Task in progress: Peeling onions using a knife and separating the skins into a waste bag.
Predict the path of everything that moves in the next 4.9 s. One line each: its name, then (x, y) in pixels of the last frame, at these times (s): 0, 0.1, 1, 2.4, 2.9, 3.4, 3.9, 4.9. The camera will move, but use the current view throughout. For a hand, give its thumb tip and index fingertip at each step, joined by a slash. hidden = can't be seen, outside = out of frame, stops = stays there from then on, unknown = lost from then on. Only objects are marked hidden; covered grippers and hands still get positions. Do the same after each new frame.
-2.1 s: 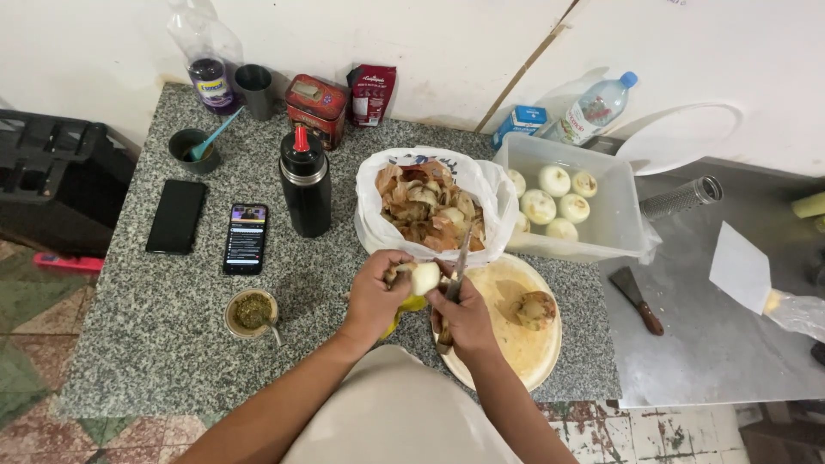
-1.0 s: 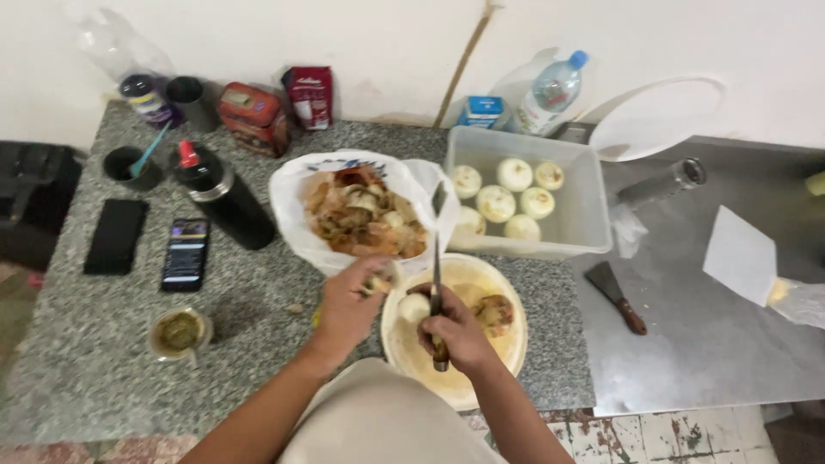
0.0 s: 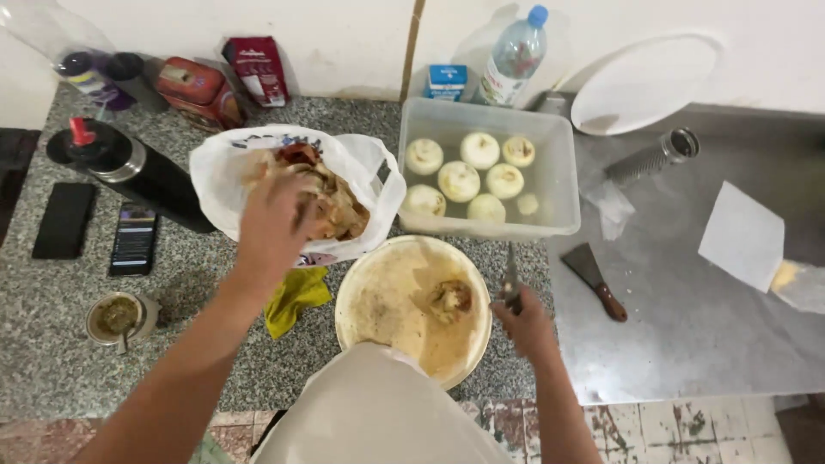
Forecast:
kitchen knife: (512, 281) (506, 303) (439, 301) (418, 299) (431, 288) (400, 290) (385, 292) (338, 205)
larger onion: (451, 300) (451, 300) (419, 304) (392, 307) (401, 283) (365, 297) (347, 305) (198, 245)
left hand: (316, 202)/(315, 183) (359, 254)/(357, 238) (403, 308)/(416, 281) (345, 292)/(344, 277) (322, 230)/(315, 184) (377, 323)/(362, 271) (358, 328)/(344, 280) (153, 245)/(216, 236)
right hand: (495, 310)/(506, 298) (487, 323)/(497, 317) (418, 320)/(433, 295) (396, 327)/(392, 283) (408, 307)/(416, 271) (366, 317)/(369, 286) (356, 323)/(355, 289) (313, 230)/(323, 210)

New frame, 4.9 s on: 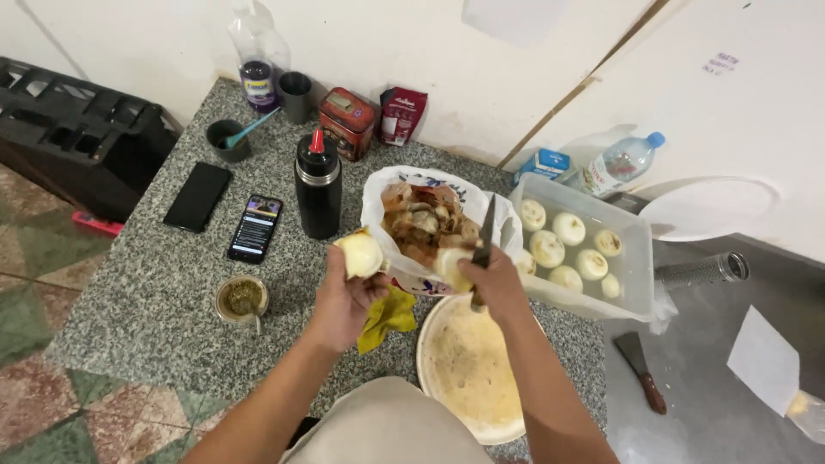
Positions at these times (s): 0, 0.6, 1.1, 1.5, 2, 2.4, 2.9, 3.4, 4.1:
kitchen knife: (482, 251) (465, 297) (479, 388) (484, 384) (503, 383) (505, 385) (526, 386) (523, 385) (515, 378)
larger onion: (360, 255) (432, 283) (448, 361) (468, 370) (482, 379) (483, 380) (507, 371) (501, 371) (500, 358)
piece of onion skin: hidden hidden hidden hidden hidden (467, 361) (469, 349) (463, 347) (456, 341)
left hand: (330, 247)/(374, 252) (423, 301)/(434, 255) (443, 373)/(451, 347) (464, 384)/(470, 350) (481, 395)/(484, 360) (476, 374)/(480, 356) (487, 370)/(493, 356) (479, 370)/(485, 349) (482, 350)/(480, 342)
right hand: (457, 267)/(462, 251) (431, 291)/(444, 285) (452, 392)/(459, 375) (459, 389)/(473, 371) (468, 402)/(482, 365) (468, 400)/(481, 363) (491, 390)/(509, 350) (487, 395)/(506, 348) (489, 372)/(507, 341)

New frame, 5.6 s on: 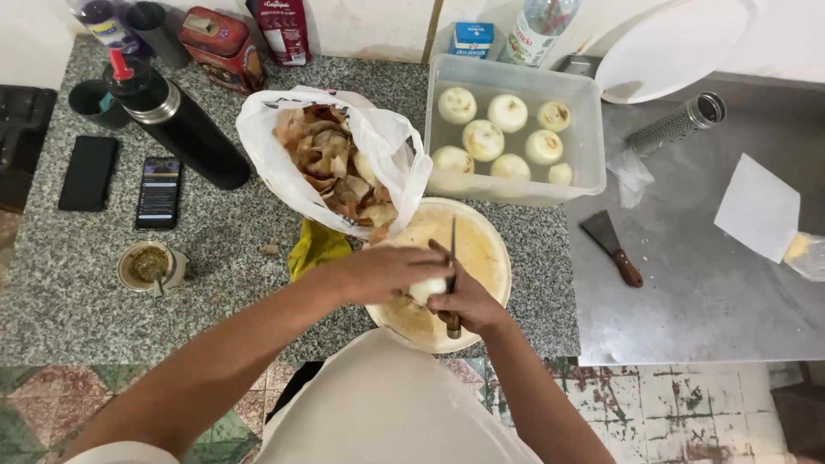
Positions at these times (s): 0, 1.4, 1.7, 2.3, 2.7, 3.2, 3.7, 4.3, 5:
kitchen knife: (452, 277) (432, 284) (431, 283) (427, 280) (429, 300) (441, 285) (465, 260) (465, 267) (465, 267)
larger onion: (428, 287) (407, 269) (406, 268) (405, 268) (408, 269) (409, 274) (412, 278) (439, 294) (462, 311)
left hand: (398, 292)/(458, 270) (411, 291)/(397, 251) (413, 290)/(398, 252) (411, 288)/(400, 251) (410, 290)/(400, 250) (400, 284)/(400, 264) (396, 280)/(404, 260) (420, 258)/(426, 248) (365, 190)/(366, 175)
right hand: (423, 299)/(429, 241) (434, 308)/(433, 279) (435, 308)/(435, 280) (431, 306)/(430, 280) (438, 331)/(435, 305) (441, 316)/(443, 287) (423, 307)/(439, 271) (438, 311)/(448, 281) (467, 326)/(468, 300)

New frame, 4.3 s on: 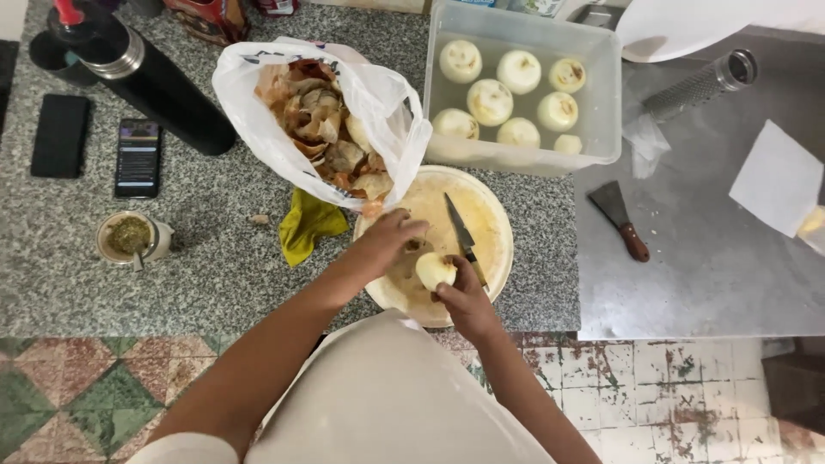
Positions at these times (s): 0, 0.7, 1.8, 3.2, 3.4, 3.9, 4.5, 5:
kitchen knife: (465, 241) (465, 241) (465, 241) (425, 262) (414, 259) (407, 254) (416, 268) (463, 282)
larger onion: (434, 271) (460, 289) (457, 287) (391, 245) (393, 243) (392, 243) (385, 245) (380, 246)
white plastic bag of onion skins: (322, 125) (322, 125) (308, 110) stops
left hand: (415, 234)/(421, 222) (355, 160)/(357, 143) (313, 132)/(295, 92) (399, 266)/(385, 224) (399, 263)/(380, 224) (398, 261)/(381, 224) (390, 269)/(380, 228) (399, 250)/(416, 249)
right hand: (434, 289)/(445, 257) (463, 304)/(466, 277) (458, 302)/(465, 271) (427, 295)/(430, 260) (426, 301)/(423, 263) (414, 288)/(414, 261) (430, 310)/(427, 280) (463, 313)/(469, 280)

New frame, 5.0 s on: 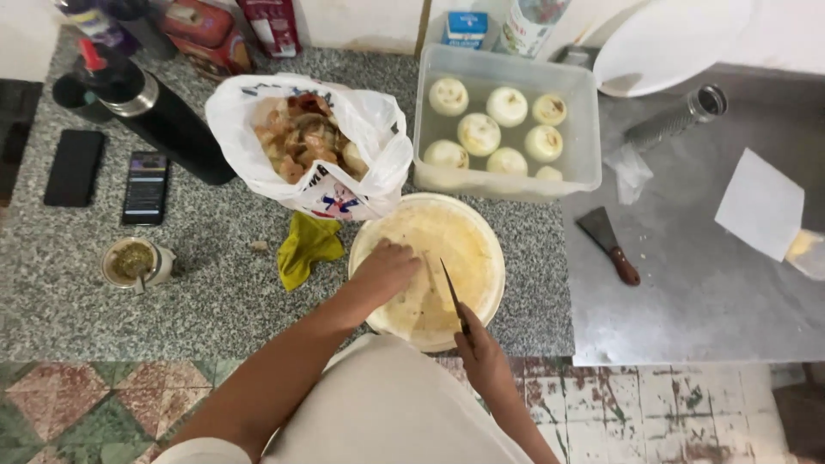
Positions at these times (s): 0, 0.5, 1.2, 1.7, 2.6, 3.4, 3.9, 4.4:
kitchen knife: (458, 307) (473, 279) (475, 269) stops
larger onion: (375, 271) (368, 272) (477, 163) (463, 125) stops
yellow cloth: (308, 249) (308, 249) (308, 249) (308, 249) (279, 242) (352, 172) (377, 176) (452, 254)
left hand: (395, 275)/(411, 274) (320, 151)/(328, 121) (477, 183)/(490, 146) (397, 276)/(404, 258) (266, 282)/(276, 266) (298, 215)/(340, 177) (303, 173)/(337, 129) (345, 255)/(373, 221)
right hand: (458, 337)/(463, 304) (471, 322)/(476, 291) (477, 337)/(489, 307) (468, 302)/(469, 275) (490, 146)/(476, 126) (372, 254)/(391, 204) (390, 222)/(394, 185) (464, 230)/(456, 241)

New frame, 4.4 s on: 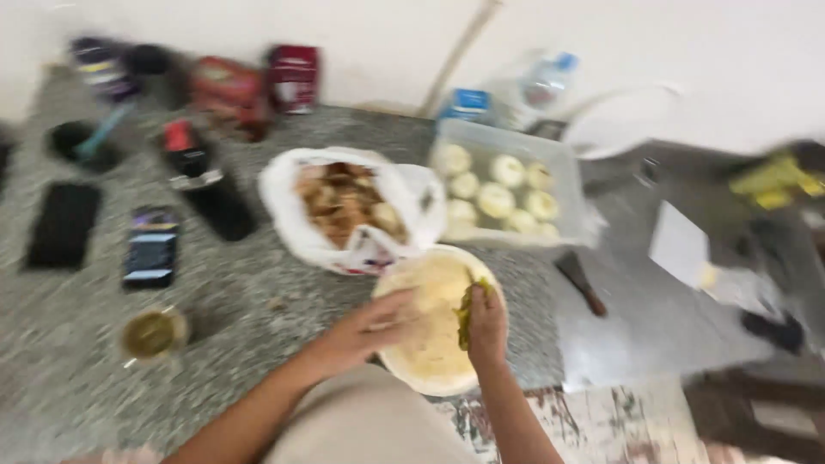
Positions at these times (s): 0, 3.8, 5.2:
white plastic bag of onion skins: (352, 208) (352, 208) (374, 216)
yellow cloth: (472, 311) (563, 304) (563, 304)
mate cup with metal straw: (152, 336) (121, 346) (139, 327)
left hand: (404, 328)/(420, 292) (161, 364)/(122, 319) (358, 248)/(352, 237)
right hand: (479, 288)/(470, 297) (448, 384)/(449, 367) (466, 242)/(472, 225)

